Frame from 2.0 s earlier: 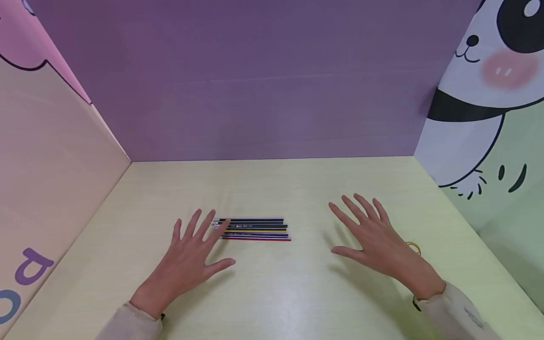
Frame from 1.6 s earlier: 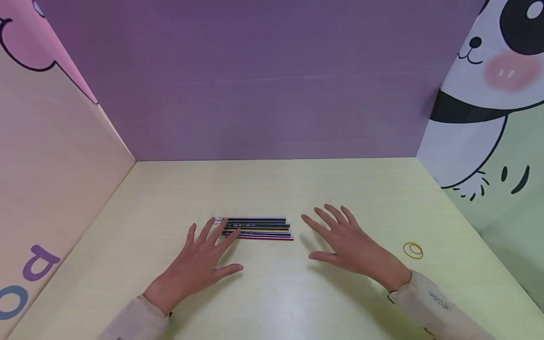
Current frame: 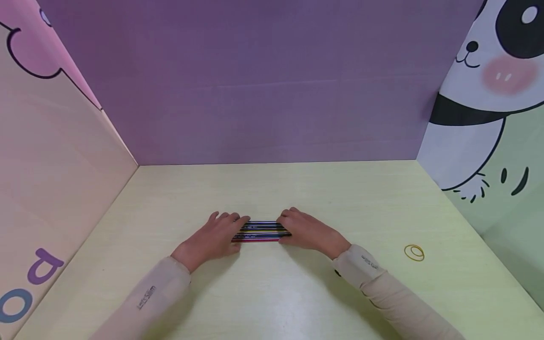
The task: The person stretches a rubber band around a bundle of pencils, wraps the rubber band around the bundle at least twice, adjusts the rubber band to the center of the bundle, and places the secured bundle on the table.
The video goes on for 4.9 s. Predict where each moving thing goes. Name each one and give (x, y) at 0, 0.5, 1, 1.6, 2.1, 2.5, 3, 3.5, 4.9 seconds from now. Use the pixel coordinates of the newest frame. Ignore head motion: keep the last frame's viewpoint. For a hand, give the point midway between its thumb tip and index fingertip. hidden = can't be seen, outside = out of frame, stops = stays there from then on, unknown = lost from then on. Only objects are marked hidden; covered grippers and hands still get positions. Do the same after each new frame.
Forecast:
bundle of striped pencils: (256, 231) (258, 231) (258, 231) (260, 228) (266, 233) (269, 234) (276, 238) (274, 239) (275, 212)
left hand: (238, 230) (240, 229) (240, 229) (240, 228) (253, 234) (267, 237) (282, 245) (284, 244) (250, 196)
right hand: (273, 233) (273, 232) (272, 233) (270, 232) (276, 233) (276, 223) (271, 192) (266, 205) (284, 202)

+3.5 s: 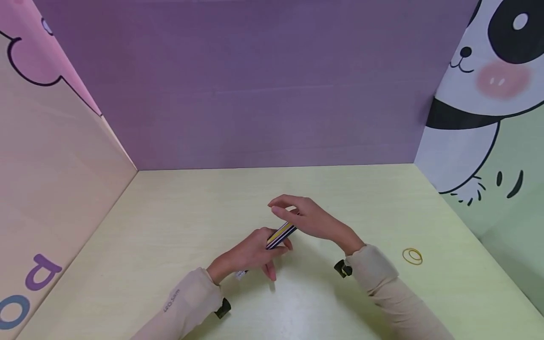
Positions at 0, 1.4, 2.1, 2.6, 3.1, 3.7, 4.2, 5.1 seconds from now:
bundle of striped pencils: (271, 243) (272, 216) (266, 218) (268, 231) (266, 232) (266, 232) (263, 236) (271, 245)
left hand: (281, 248) (248, 200) (251, 224) (250, 230) (260, 235) (256, 235) (275, 244) (281, 245)
right hand: (263, 209) (281, 206) (273, 189) (284, 229) (265, 204) (276, 211) (278, 218) (280, 219)

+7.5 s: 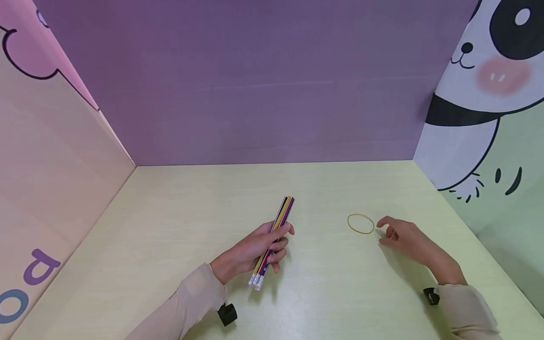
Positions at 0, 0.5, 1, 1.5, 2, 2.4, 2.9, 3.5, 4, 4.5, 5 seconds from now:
bundle of striped pencils: (273, 241) (273, 241) (273, 241) (275, 243) (275, 244) (277, 246) (280, 251) (283, 256) (277, 249) (272, 239) (260, 224)
yellow rubber band: (360, 223) (366, 229) (369, 221) (359, 222) (355, 249) (354, 230) (333, 221) (300, 231) (305, 223) (291, 217) (292, 207)
left hand: (284, 229) (284, 229) (284, 230) (283, 233) (282, 235) (284, 236) (289, 242) (295, 251) (289, 242) (284, 230) (269, 220)
right hand: (367, 236) (362, 237) (366, 210) (361, 212) (347, 227) (344, 235) (319, 226) (290, 233) (299, 225) (287, 223) (299, 210)

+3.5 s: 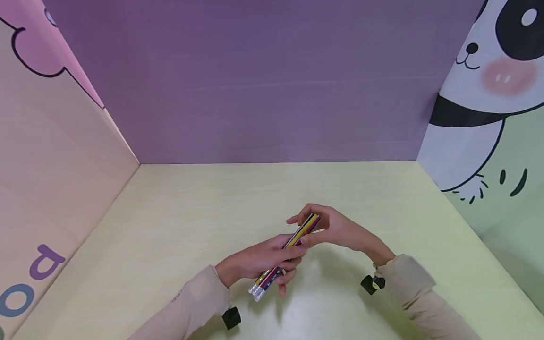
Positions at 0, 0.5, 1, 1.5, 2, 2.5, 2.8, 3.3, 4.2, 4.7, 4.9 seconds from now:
bundle of striped pencils: (286, 255) (280, 248) (275, 238) (264, 223) (266, 235) (265, 251) (264, 254) (264, 240) (254, 232) (261, 235) (263, 239)
yellow rubber band: (303, 230) (308, 222) (294, 216) (295, 206) (292, 232) (293, 243) (293, 238) (283, 240) (282, 230) (290, 235) (288, 238)
left hand: (298, 250) (292, 240) (287, 229) (273, 218) (278, 241) (271, 258) (268, 257) (263, 241) (267, 229) (272, 232) (272, 239)
right hand: (294, 232) (302, 224) (290, 222) (303, 209) (287, 239) (286, 244) (289, 242) (282, 244) (284, 256) (287, 242) (281, 251)

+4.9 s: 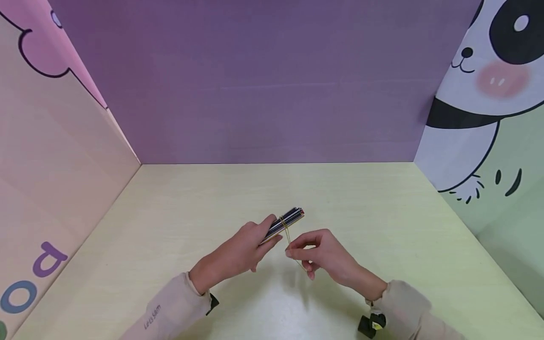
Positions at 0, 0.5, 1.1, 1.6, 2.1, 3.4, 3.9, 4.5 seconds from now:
bundle of striped pencils: (264, 237) (273, 249) (274, 260) (261, 241) (280, 255) (293, 251) (297, 256) (297, 261)
yellow rubber band: (288, 236) (299, 245) (299, 255) (287, 232) (303, 249) (310, 250) (309, 256) (308, 261)
left hand: (273, 237) (278, 250) (275, 264) (263, 242) (282, 261) (262, 227) (267, 233) (267, 234)
right hand: (281, 249) (289, 251) (295, 258) (285, 253) (300, 243) (302, 247) (300, 253) (299, 258)

